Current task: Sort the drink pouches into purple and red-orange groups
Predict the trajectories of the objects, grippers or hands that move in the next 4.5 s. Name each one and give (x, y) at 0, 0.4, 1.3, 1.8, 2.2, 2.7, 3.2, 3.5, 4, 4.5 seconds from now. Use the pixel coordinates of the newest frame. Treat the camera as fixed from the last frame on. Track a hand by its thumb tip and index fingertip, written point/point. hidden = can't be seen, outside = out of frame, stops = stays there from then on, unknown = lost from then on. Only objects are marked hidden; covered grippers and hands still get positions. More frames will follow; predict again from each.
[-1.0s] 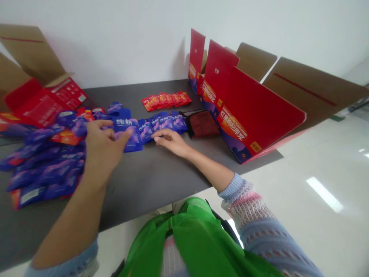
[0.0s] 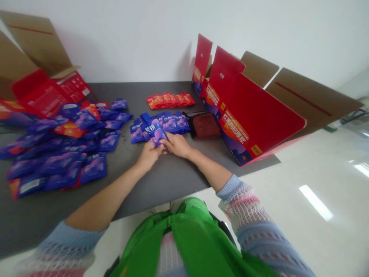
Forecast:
purple drink pouch: (155, 132) (158, 133) (171, 152) (170, 149) (174, 144) (167, 141) (167, 141) (177, 129) (163, 121) (163, 121)
left hand: (168, 145)/(166, 143) (169, 147)/(168, 143) (169, 171)/(167, 170) (169, 148)/(166, 157) (173, 147)/(168, 157) (167, 142)/(165, 154) (166, 142)/(166, 154) (163, 140)/(167, 148) (170, 152)/(174, 155) (169, 152)/(175, 155)
right hand: (158, 141)/(161, 141) (159, 141)/(169, 145) (164, 138)/(170, 143) (167, 133)/(167, 131) (175, 116)/(169, 132) (177, 119)/(170, 129) (164, 132)/(169, 139) (183, 117)/(182, 129) (163, 108)/(168, 118) (166, 108)/(165, 108)

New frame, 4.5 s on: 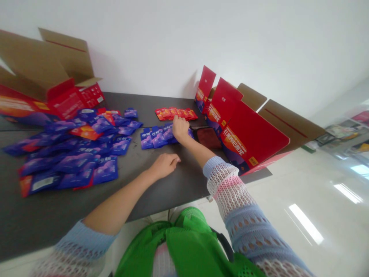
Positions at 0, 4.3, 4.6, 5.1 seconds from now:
left hand: (177, 160)/(181, 163) (172, 155)/(165, 145) (171, 151)/(167, 149) (171, 149)/(166, 150)
right hand: (175, 121)/(174, 120) (168, 155)/(170, 155) (169, 152)/(166, 153) (175, 151)/(179, 158)

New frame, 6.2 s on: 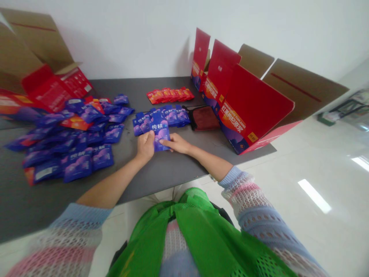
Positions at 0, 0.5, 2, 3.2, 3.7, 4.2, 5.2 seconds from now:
purple drink pouch: (160, 135) (157, 131) (167, 146) (168, 139) (168, 133) (143, 114) (145, 120)
left hand: (153, 130)/(150, 143) (148, 131)/(150, 143) (163, 140)/(161, 150) (162, 141)/(159, 149) (169, 139)/(168, 142) (139, 116)/(140, 119) unknown
right hand: (158, 139)/(169, 148) (155, 144)/(164, 150) (172, 125)/(174, 127) (166, 145)/(172, 139) (172, 125)/(168, 127) (172, 128)/(168, 132) (170, 139)/(172, 143)

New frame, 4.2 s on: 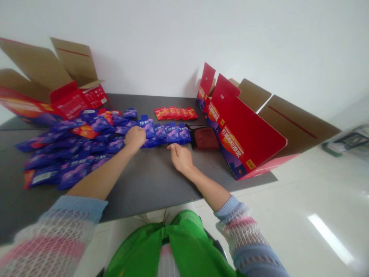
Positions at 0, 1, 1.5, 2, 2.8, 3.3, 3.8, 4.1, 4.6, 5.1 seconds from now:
purple drink pouch: (45, 177) (45, 177) (45, 177) (90, 171) (159, 161) (174, 148) (170, 138) (170, 139) stops
right hand: (172, 146)/(168, 148) (169, 156)/(170, 160) (169, 157)/(169, 159) (171, 157)/(169, 159) (164, 155)/(163, 147) (168, 147)/(174, 147) (167, 148)/(170, 149) (170, 151)/(171, 146) (173, 152)/(174, 156) (170, 152)/(176, 155)

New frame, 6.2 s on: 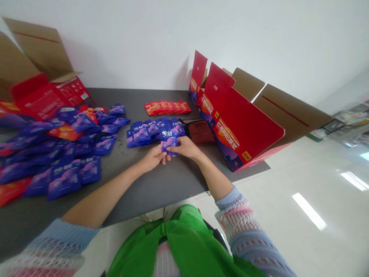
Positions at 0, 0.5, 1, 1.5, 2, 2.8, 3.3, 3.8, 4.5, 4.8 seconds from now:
purple drink pouch: (168, 141) (175, 144) (172, 142) (187, 133) (161, 128) (155, 130) (155, 128) hidden hidden hidden
purple drink pouch: (65, 179) (65, 179) (65, 179) (65, 179) (65, 179) (65, 179) (65, 179) (65, 179) (88, 166) (151, 137)
left hand: (171, 153)/(169, 153) (171, 156)/(170, 158) (170, 153)/(169, 157) (165, 149)/(175, 152) (175, 163)/(179, 167) (175, 165)/(178, 167) (152, 158)/(152, 158) (81, 173)/outside (72, 169)/(77, 164) (143, 142)/(143, 137)
right hand: (166, 149)/(170, 150) (178, 128)/(185, 139) (170, 134)/(174, 136) (193, 118)/(192, 129) (157, 111)/(162, 120) (153, 123)/(153, 123) (160, 132)/(155, 129) (151, 138)/(145, 137) (157, 141)/(153, 144) (155, 136)/(154, 135)

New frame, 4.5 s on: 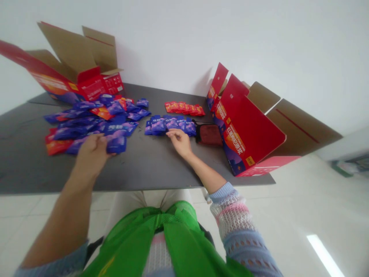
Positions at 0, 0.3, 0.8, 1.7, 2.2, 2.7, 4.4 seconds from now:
purple drink pouch: (115, 139) (167, 126) (172, 124) (176, 132) (172, 134) (170, 132) (160, 124)
left hand: (105, 138)/(108, 136) (160, 129)/(161, 125) (174, 137)/(171, 131) (175, 142)/(175, 138) (170, 134)/(167, 143) (167, 135)/(166, 145) (146, 122)/(146, 125)
right hand: (171, 132)/(167, 134) (171, 126)/(169, 126) (173, 133)/(175, 133) (179, 132)/(178, 144) (175, 135)/(178, 148) (168, 138)/(174, 146) (164, 123)/(172, 129)

